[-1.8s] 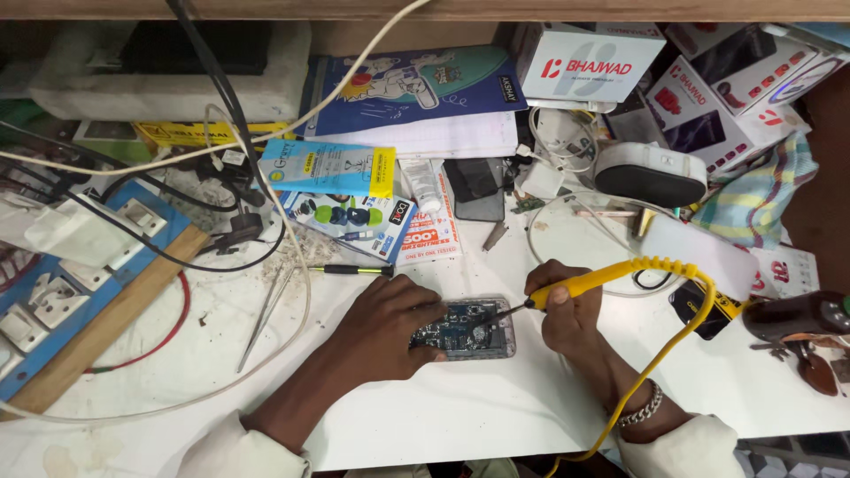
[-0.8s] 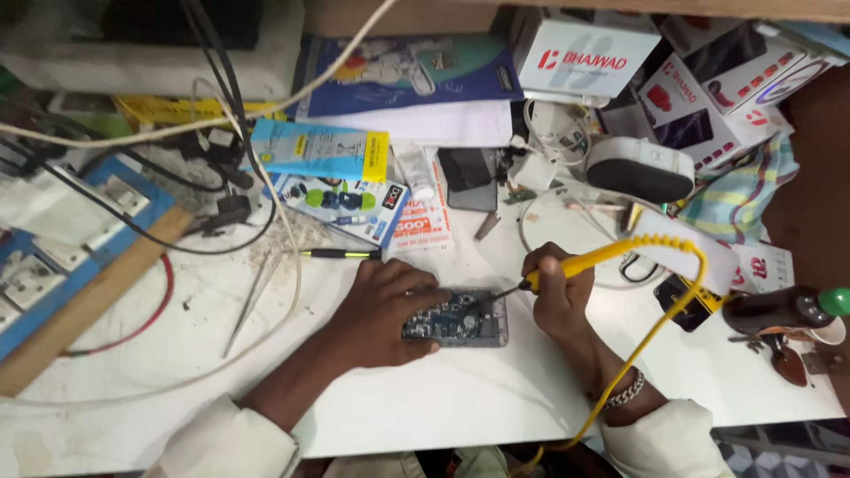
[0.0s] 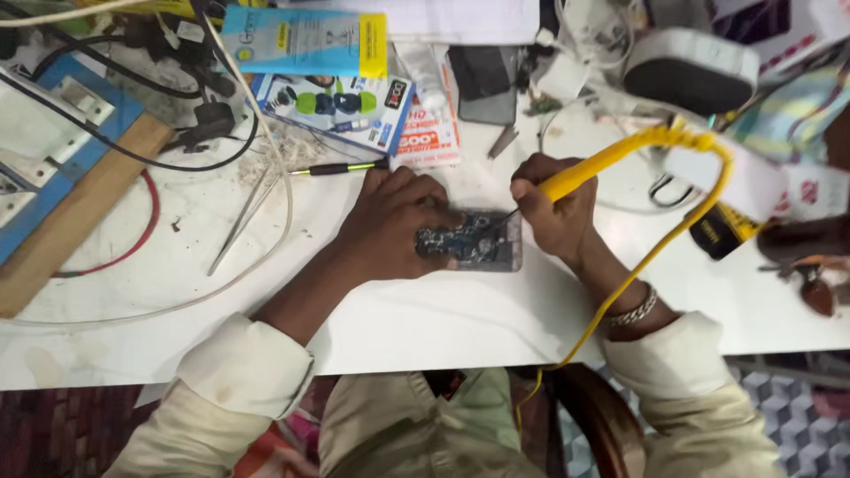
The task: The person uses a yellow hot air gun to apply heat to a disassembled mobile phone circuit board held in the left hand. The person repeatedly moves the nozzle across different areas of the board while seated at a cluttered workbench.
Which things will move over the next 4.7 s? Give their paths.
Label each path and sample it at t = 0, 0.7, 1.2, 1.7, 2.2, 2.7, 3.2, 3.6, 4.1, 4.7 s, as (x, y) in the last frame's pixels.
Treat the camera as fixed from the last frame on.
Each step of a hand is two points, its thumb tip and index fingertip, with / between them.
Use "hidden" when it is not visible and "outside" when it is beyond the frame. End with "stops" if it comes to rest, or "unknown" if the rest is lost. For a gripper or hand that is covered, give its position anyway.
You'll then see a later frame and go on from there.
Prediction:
yellow soldering iron: (568, 179) (565, 153) (558, 164) (564, 161) (565, 158) (563, 159) (560, 168) (564, 159) (556, 165) (560, 173)
right hand: (511, 185)/(517, 198) (510, 153)/(519, 186) (506, 160)/(519, 189) (511, 159)/(520, 187) (513, 161)/(523, 189) (508, 159)/(527, 188) (505, 167)/(522, 195) (515, 157)/(528, 189) (499, 168)/(522, 194) (507, 171)/(519, 193)

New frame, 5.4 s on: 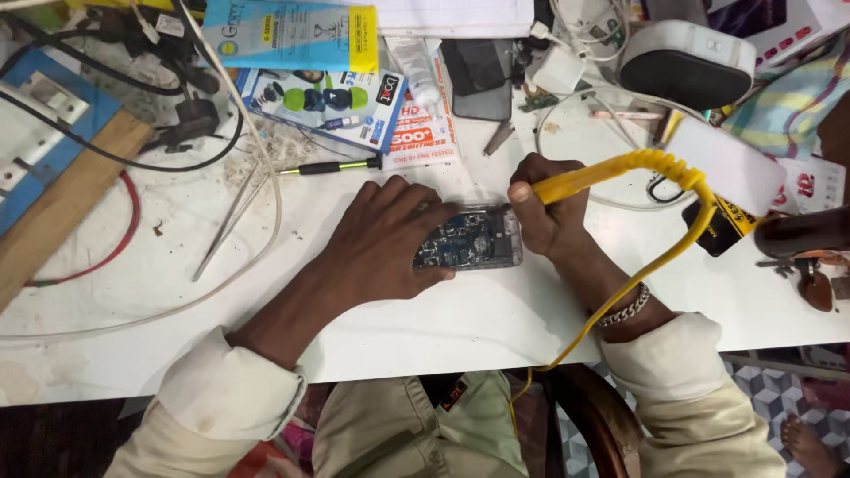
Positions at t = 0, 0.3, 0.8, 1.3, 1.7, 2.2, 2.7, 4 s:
yellow soldering iron: (568, 183) (568, 186) (578, 182) (572, 189) (570, 198) (577, 205) (593, 197) (597, 181)
left hand: (444, 282)/(451, 212) (448, 275)/(453, 201) (442, 274)/(447, 225) (445, 280)/(448, 215) (443, 278)/(444, 218) (450, 281)/(460, 206) (441, 289)/(455, 228) (435, 295)/(460, 197)
right hand: (513, 183)/(522, 201) (511, 181)/(523, 202) (524, 175)/(532, 199) (513, 185)/(523, 203) (511, 193)/(519, 208) (514, 199)/(518, 209) (533, 186)/(528, 208) (545, 176)/(543, 208)

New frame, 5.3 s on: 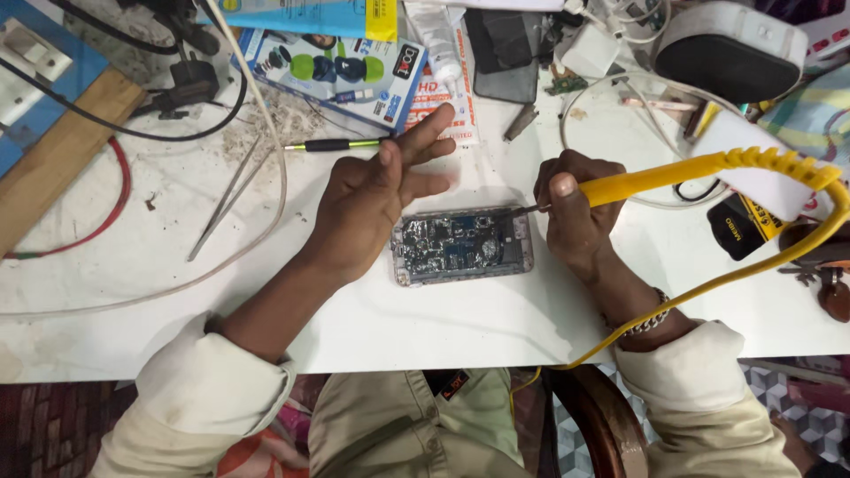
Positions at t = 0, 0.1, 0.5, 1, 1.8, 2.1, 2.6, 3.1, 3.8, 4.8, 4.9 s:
left hand: (379, 147)/(432, 157) (370, 142)/(432, 141) (389, 160)/(415, 161) (388, 187)/(401, 213) (458, 284)/(461, 221) (456, 281)/(459, 219) (440, 283)/(452, 217) (426, 272)/(451, 224) (442, 275)/(461, 205) (428, 267)/(442, 223) (422, 267)/(425, 230)
right hand: (563, 176)/(558, 207) (564, 174)/(558, 205) (561, 176)/(555, 206) (559, 175)/(560, 207) (550, 168)/(553, 199) (549, 168)/(553, 199) (547, 170)/(566, 204) (546, 167)/(564, 201) (547, 171)/(564, 202) (537, 167)/(559, 201) (536, 169)/(562, 203)

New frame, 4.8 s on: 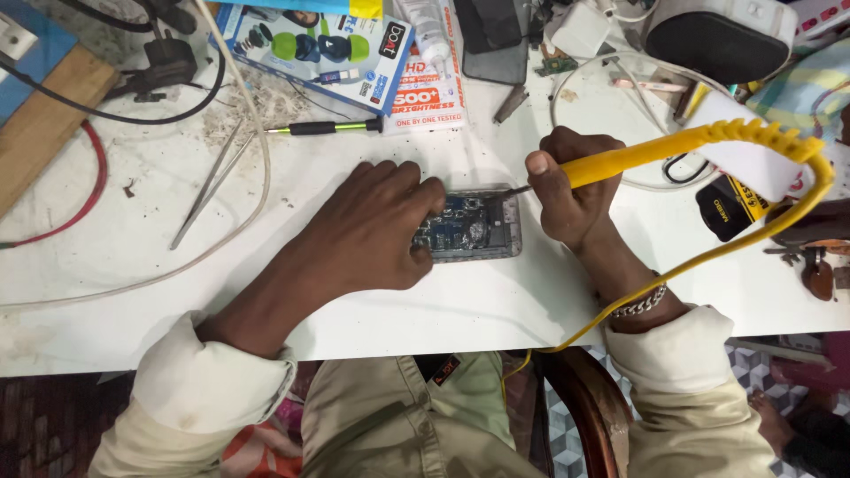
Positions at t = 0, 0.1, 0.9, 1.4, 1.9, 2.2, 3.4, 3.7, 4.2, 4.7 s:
left hand: (419, 252)/(434, 206) (412, 253)/(415, 214) (419, 253)/(434, 188) (421, 249)/(433, 190) (421, 250)/(436, 194) (421, 246)/(437, 196) (422, 247)/(437, 195) (417, 245)/(433, 193) stops

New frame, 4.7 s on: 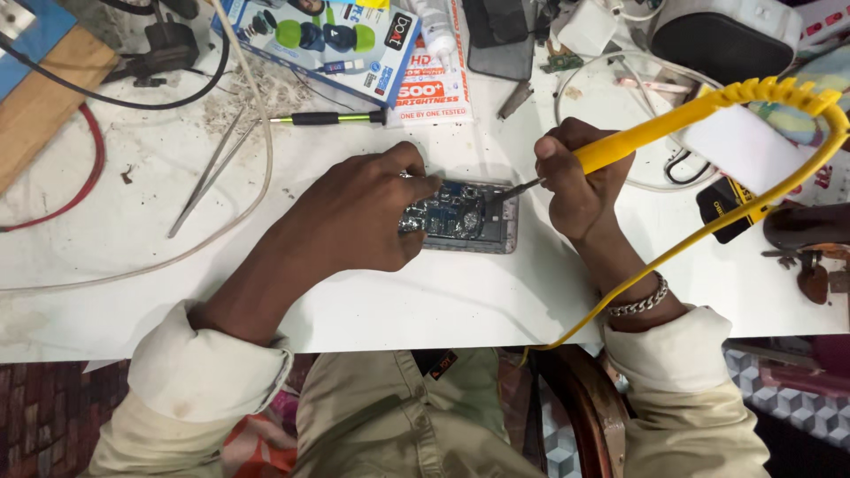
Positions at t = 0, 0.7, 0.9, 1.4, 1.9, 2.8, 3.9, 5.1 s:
yellow soldering iron: (611, 149) (606, 138) (625, 137) (620, 141) (615, 143) (610, 149) (609, 172) (570, 209)
left hand: (410, 240)/(431, 192) (412, 240)/(433, 191) (416, 237)/(436, 188) (421, 239)/(441, 184) (423, 238)/(442, 186) (423, 236)/(441, 185) (422, 235)/(447, 171) (417, 250)/(433, 201)
right hand: (544, 143)/(546, 170) (543, 134)/(544, 165) (567, 123)/(562, 162) (560, 128)/(557, 166) (555, 131)/(552, 168) (542, 143)/(549, 175) (542, 146)/(549, 135) (502, 177)/(520, 192)

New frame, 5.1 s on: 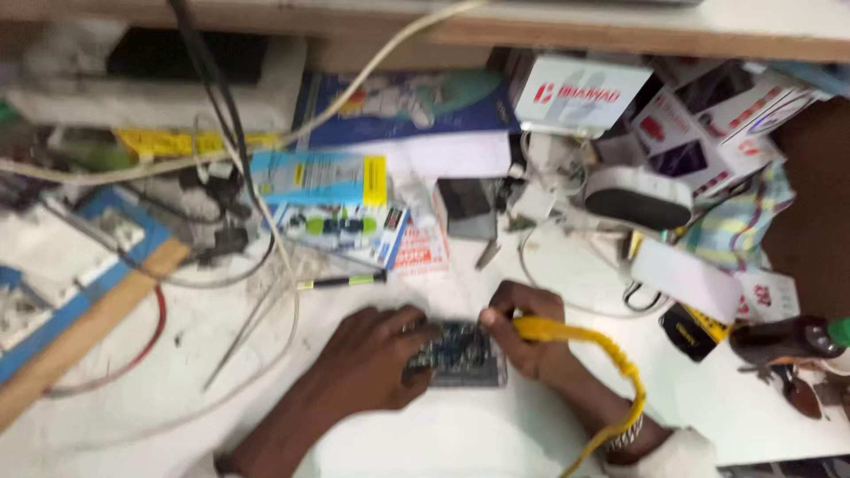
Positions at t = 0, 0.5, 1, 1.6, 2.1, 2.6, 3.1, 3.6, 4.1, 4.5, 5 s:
yellow soldering iron: (542, 329) (549, 327) (570, 318) (594, 285) (585, 255) (580, 236) (567, 242) (555, 254) stops
opened phone with exposed circuit board: (456, 353) (452, 349) (453, 352) (453, 353) (460, 353) (450, 346) (454, 336) stops
left hand: (425, 377)/(434, 334) (432, 375)/(437, 332) (420, 383)/(434, 333) (420, 383)/(432, 334) (429, 380)/(438, 325) (441, 373)/(439, 312) (426, 370)/(438, 318) (427, 371)/(434, 324) (427, 365)/(430, 323) stops
right hand: (484, 309)/(501, 319) (497, 303)/(509, 314) (523, 299)/(534, 311) (579, 273)/(572, 270) (570, 252)/(592, 234) (594, 230)/(603, 196) (583, 249)/(630, 206) (557, 263)/(607, 222) (559, 257)/(606, 217) stops

